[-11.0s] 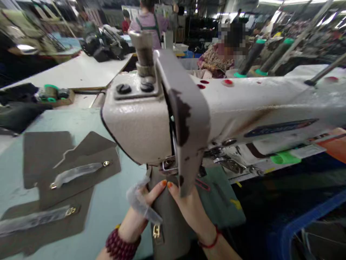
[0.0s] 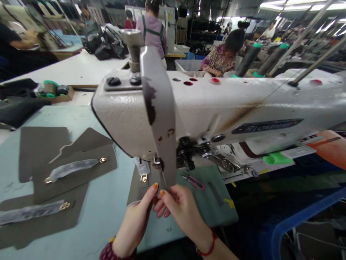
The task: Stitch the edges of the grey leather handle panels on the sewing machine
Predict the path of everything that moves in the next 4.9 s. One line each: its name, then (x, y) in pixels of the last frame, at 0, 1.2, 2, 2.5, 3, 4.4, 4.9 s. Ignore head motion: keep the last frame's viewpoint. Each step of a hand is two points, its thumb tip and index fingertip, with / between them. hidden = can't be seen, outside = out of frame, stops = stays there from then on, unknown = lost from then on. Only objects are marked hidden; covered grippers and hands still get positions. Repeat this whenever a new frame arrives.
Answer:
grey leather panel with wrapped handle: (144, 181) (142, 171) (133, 167) (132, 173) (119, 184) (118, 181) (116, 174)
right hand: (160, 189)/(159, 204) (163, 172)/(158, 180) (164, 179)/(161, 188) (159, 171)/(162, 190) (161, 172)/(167, 187) (165, 181)/(161, 198) (163, 170)/(157, 186)

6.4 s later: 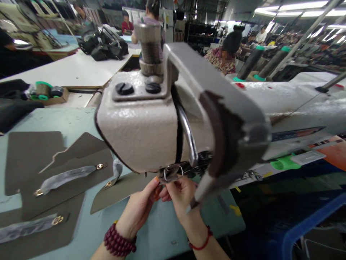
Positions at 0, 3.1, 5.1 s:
grey leather panel with wrapped handle: (123, 188) (158, 236) (146, 227)
left hand: (161, 179)/(160, 191) (168, 174)/(170, 165) (140, 179)/(143, 173)
right hand: (165, 175)/(164, 189) (164, 182)/(170, 196) unknown

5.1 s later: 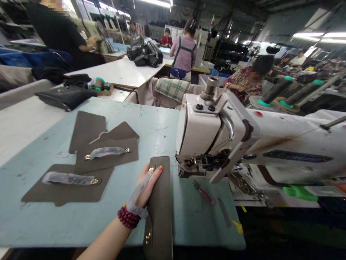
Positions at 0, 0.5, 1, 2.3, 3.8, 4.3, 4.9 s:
grey leather panel with wrapped handle: (159, 206) (149, 211) (148, 212) (166, 150) (166, 150) (166, 150) hidden
grey leather panel with wrapped handle: (108, 155) (108, 155) (108, 155) outside (138, 200) (155, 161) (160, 160)
left hand: (162, 167)/(162, 164) (152, 183)/(144, 168) (149, 194)/(143, 169) (138, 232)/(148, 216) (100, 222)/(120, 205) (157, 171)/(159, 168) (167, 162)/(166, 159)

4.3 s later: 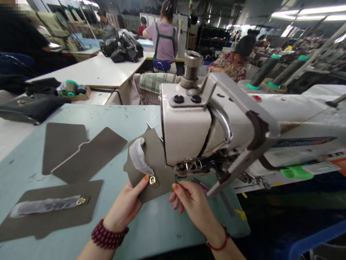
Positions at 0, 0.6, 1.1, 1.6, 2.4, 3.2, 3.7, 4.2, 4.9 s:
grey leather panel with wrapped handle: (149, 165) (156, 162) (154, 163) (155, 170) (154, 163) (154, 157) (154, 161) (154, 163) (152, 164)
left hand: (150, 178)/(153, 173) (160, 166)/(159, 162) (158, 166)/(158, 159) (161, 172)/(162, 168) (162, 174)/(164, 167) (162, 171)/(164, 165) (162, 171)/(164, 168) (161, 176)/(158, 183) (162, 173)/(156, 180)
right hand: (175, 184)/(172, 200) (174, 174)/(171, 191) stops

